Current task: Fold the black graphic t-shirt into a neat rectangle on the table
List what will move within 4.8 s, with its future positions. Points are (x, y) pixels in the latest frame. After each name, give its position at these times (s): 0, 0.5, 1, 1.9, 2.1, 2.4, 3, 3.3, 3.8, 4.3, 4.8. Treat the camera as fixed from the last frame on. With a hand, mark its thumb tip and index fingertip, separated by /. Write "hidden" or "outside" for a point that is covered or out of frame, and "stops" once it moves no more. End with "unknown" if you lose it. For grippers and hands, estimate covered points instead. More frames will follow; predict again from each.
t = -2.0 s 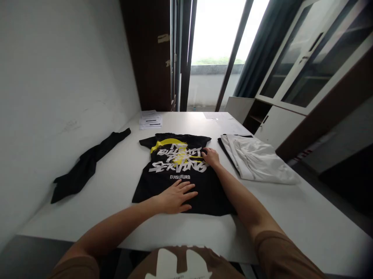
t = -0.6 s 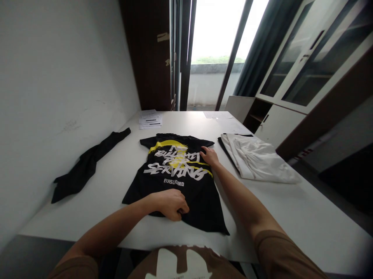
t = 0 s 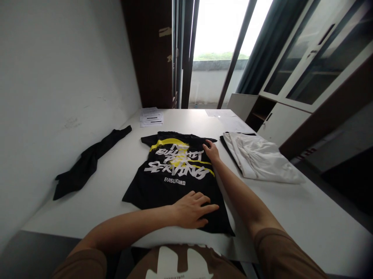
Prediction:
black graphic t-shirt: (178, 174) (177, 174) (175, 173) (165, 173) (164, 172) (165, 172) (163, 171) (163, 172) (163, 180) (161, 181) (162, 177)
left hand: (209, 224)/(219, 208) (225, 228)/(230, 219) (201, 211)/(204, 209) (167, 213)/(177, 212) (170, 212)/(175, 210) (174, 209)/(177, 208) (173, 207)/(178, 206) (174, 216)/(177, 211) (163, 250)/(166, 243) (150, 246)/(158, 236) (169, 220)/(170, 216)
right hand: (204, 145)/(206, 141) (207, 141)/(206, 142) (203, 133)/(202, 131) (165, 137)/(169, 132) (164, 142)/(164, 139) (166, 143)/(170, 140) (162, 141)/(162, 142) (174, 138)/(173, 137) (176, 141)/(176, 136) (177, 137)/(177, 137) (179, 135)/(180, 133)

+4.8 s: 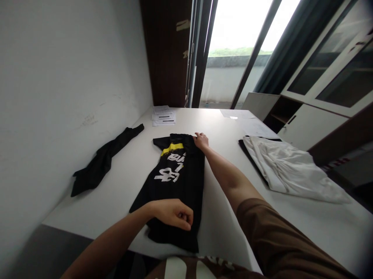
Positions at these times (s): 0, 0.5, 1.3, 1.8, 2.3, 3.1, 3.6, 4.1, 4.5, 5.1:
black graphic t-shirt: (177, 182) (177, 182) (176, 172) (175, 171) (177, 173) (179, 175) (179, 176) (178, 188) stops
left hand: (189, 235)/(189, 229) (193, 207)/(194, 209) (187, 203)/(189, 187) (194, 204)/(195, 191) (203, 228)/(204, 203) (214, 231)/(206, 215) (210, 249)/(206, 250) (157, 150)/(153, 145) (159, 148)/(158, 142) (155, 142)/(154, 142)
right hand: (195, 136)/(195, 134) (186, 149)/(188, 147) (184, 144)/(186, 141) (192, 133)/(192, 132) (181, 147)/(181, 143) (183, 150)/(184, 145) (184, 150)/(184, 145) (185, 154)/(185, 149) stops

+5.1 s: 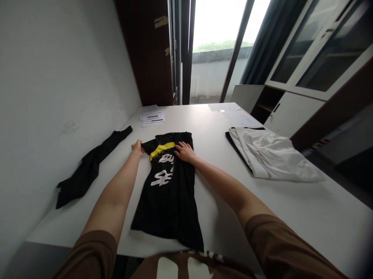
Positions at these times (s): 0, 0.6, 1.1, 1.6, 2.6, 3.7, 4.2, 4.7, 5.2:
black graphic t-shirt: (170, 184) (170, 185) (174, 187) (172, 186) (168, 171) (172, 171) (174, 172) stops
left hand: (143, 143)/(142, 142) (145, 136)/(144, 132) (180, 139)/(182, 133) (168, 161)/(165, 159) (156, 162)/(152, 160) (161, 210)/(165, 199) (162, 217)/(172, 200) (142, 226)/(163, 203) (146, 213)/(148, 215)
right hand: (174, 151)/(175, 146) (175, 152)/(175, 146) (193, 138)/(188, 138) (181, 147)/(181, 145) (182, 140)/(182, 139) (184, 127)/(184, 127) (182, 139)/(183, 137) (185, 138)/(184, 136) (181, 143)/(180, 143)

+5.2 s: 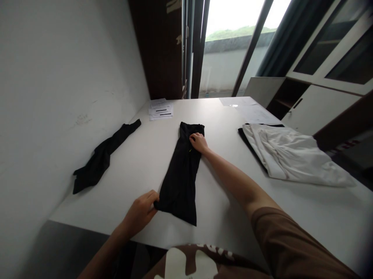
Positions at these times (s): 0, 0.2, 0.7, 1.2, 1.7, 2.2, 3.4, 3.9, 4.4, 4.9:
black graphic t-shirt: (182, 169) (181, 168) (182, 169) (179, 168) (179, 169) (179, 169) (182, 168) (182, 170) (184, 166) (191, 159)
left hand: (156, 204)/(158, 207) (153, 196)/(153, 197) (160, 209)/(163, 205) (147, 206)/(156, 197) (179, 219)/(191, 211) (178, 216)/(184, 222) (162, 204)/(172, 201) (157, 189)/(165, 175) (169, 178)/(176, 166) (179, 174)/(188, 161)
right hand: (191, 138)/(190, 138) (189, 141)/(188, 138) (189, 141)/(189, 138) (189, 141)/(189, 139) (189, 141)/(189, 138) (190, 141)/(189, 138) (192, 143)/(190, 139) (199, 181)/(188, 174) (186, 197)/(175, 187) (197, 167)/(197, 168)

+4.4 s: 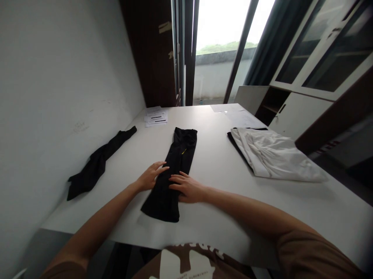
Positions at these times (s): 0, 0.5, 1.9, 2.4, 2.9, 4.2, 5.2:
black graphic t-shirt: (177, 169) (183, 162) (185, 180) (185, 165) (186, 174) (186, 182) (189, 178)
left hand: (163, 181)/(169, 169) (173, 177)/(181, 164) (176, 169)/(181, 163) (174, 159)/(182, 161) (177, 173)/(181, 175) (171, 157)/(173, 156) (176, 162)/(177, 154)
right hand: (179, 198)/(169, 189) (188, 169)/(189, 170) (190, 193)/(185, 195) (191, 153)/(187, 158) (191, 179)/(188, 180) (186, 188)/(182, 188) (197, 154)/(198, 143)

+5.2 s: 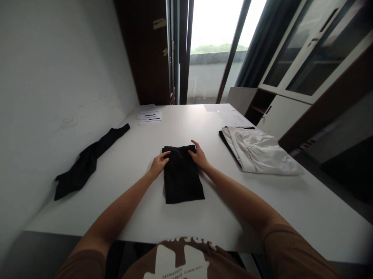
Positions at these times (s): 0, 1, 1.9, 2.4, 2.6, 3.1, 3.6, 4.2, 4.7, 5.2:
black graphic t-shirt: (182, 174) (182, 174) (184, 164) (177, 156) (178, 156) (182, 160) (184, 166) stops
left hand: (169, 159)/(170, 152) (188, 186)/(192, 173) (190, 189)/(197, 180) (183, 174)/(188, 171) (183, 175)/(190, 172) (187, 176)/(192, 175) (193, 191)/(199, 190) (197, 214)/(208, 193) (184, 176)/(186, 165) unknown
right hand: (189, 151)/(191, 140) (186, 158)/(182, 153) (196, 150)/(196, 145) (190, 154)/(188, 148) (191, 152)/(189, 149) (189, 153)/(187, 148) (191, 155)/(189, 151) (191, 153)/(192, 147) (189, 155)/(188, 149) (186, 158)/(184, 150)

